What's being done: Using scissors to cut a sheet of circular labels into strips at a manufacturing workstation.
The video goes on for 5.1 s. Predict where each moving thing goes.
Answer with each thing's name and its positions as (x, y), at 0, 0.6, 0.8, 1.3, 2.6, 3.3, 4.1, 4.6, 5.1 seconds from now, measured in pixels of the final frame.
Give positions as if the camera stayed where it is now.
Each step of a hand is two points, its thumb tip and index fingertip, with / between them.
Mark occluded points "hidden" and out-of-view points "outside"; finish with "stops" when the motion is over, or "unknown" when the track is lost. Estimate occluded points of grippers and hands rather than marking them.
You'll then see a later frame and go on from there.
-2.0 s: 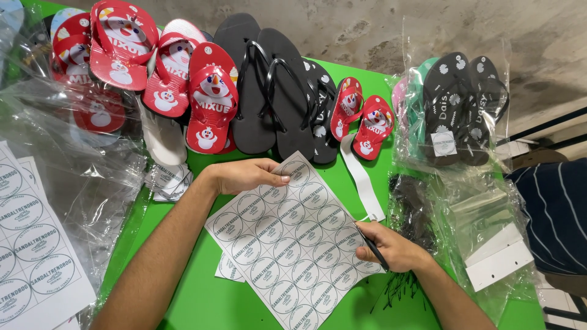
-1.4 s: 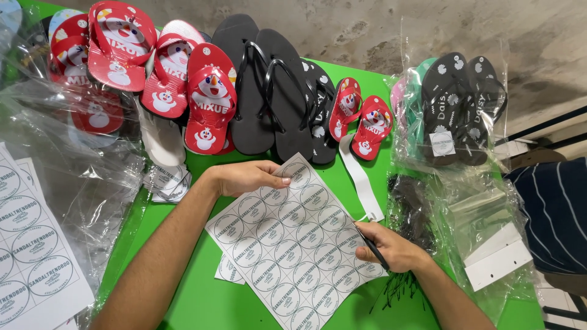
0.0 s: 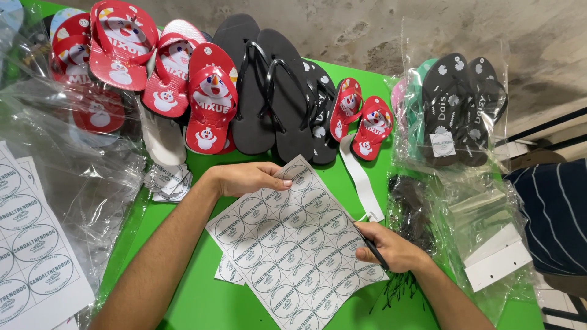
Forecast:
right hand: (358, 254)/(337, 247) (356, 254)/(335, 246) (356, 255)/(337, 247) (354, 255)/(337, 247) (353, 254)/(337, 249) (353, 255)/(342, 250) (353, 255)/(336, 246) (354, 256)/(340, 250) (354, 256)/(351, 253)

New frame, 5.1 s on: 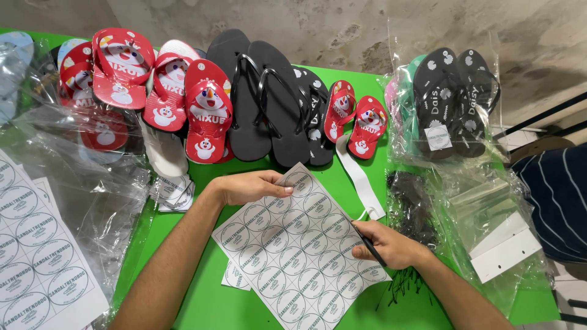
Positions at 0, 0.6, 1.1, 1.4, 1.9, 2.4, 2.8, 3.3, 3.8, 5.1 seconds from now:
left hand: (293, 192)/(279, 196) (290, 190)/(293, 201) (290, 189)/(293, 200) (293, 193)/(290, 202) (294, 194)/(289, 204) (294, 194)/(286, 202) (295, 195)/(288, 203) (295, 195)/(282, 201) (295, 195)/(288, 203) (295, 196)/(281, 200)
right hand: (353, 252)/(352, 251) (342, 250)/(352, 254) (343, 249)/(355, 253) (351, 255)/(351, 252) (352, 256)/(356, 251) (349, 256)/(352, 252) (349, 256)/(339, 250) (350, 256)/(348, 253) stops

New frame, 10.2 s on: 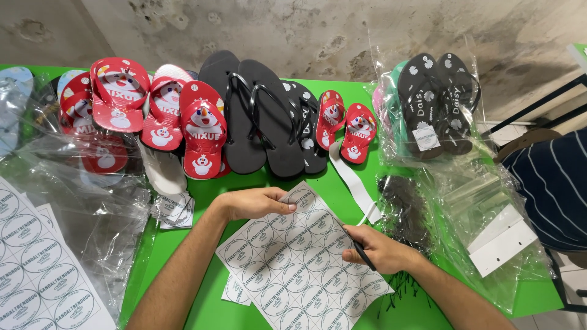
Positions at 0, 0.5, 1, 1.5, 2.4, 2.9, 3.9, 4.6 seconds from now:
left hand: (296, 209)/(273, 204) (296, 209)/(275, 205) (296, 210)/(276, 208) (298, 209)/(279, 208) (300, 211)/(279, 209) (299, 211)/(280, 211) (302, 212)/(284, 215) (303, 213)/(289, 219)

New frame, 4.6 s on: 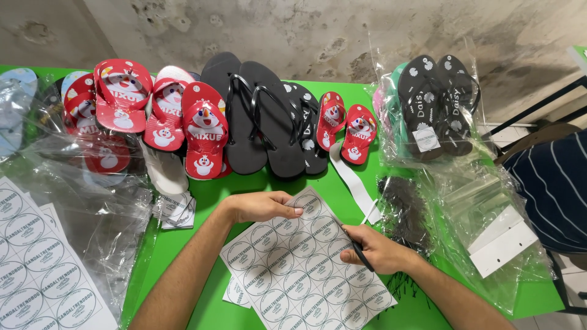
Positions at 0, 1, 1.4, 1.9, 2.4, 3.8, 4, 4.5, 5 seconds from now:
left hand: (304, 213)/(289, 220) (305, 215)/(288, 218) (305, 217)/(292, 224) (305, 217)/(294, 223) (306, 217)/(291, 224) (305, 214)/(303, 222) stops
right hand: (340, 257)/(338, 255) (339, 257)/(336, 254) (340, 257)/(332, 254) (339, 257)/(330, 251) (338, 256)/(325, 249) (336, 255)/(341, 253) (337, 256)/(330, 252) (336, 255)/(340, 254) (334, 255)/(332, 252)

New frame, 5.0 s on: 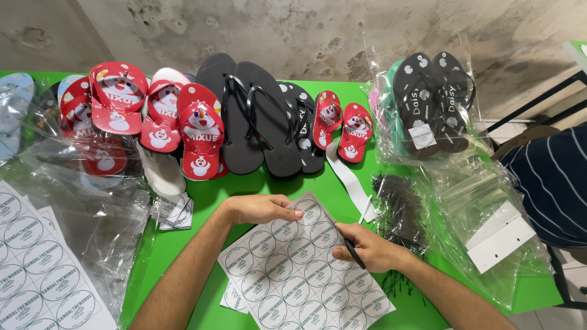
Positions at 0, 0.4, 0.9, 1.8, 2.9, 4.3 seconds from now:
left hand: (302, 215)/(299, 221) (303, 216)/(296, 224) (304, 218)/(287, 222) (304, 218)/(293, 225) (305, 219)/(302, 235) (306, 223)/(302, 239)
right hand: (331, 252)/(330, 250) (333, 253)/(328, 251) (332, 255)/(329, 252) (332, 253)/(325, 252) (330, 253)/(310, 243) (329, 254)/(316, 248)

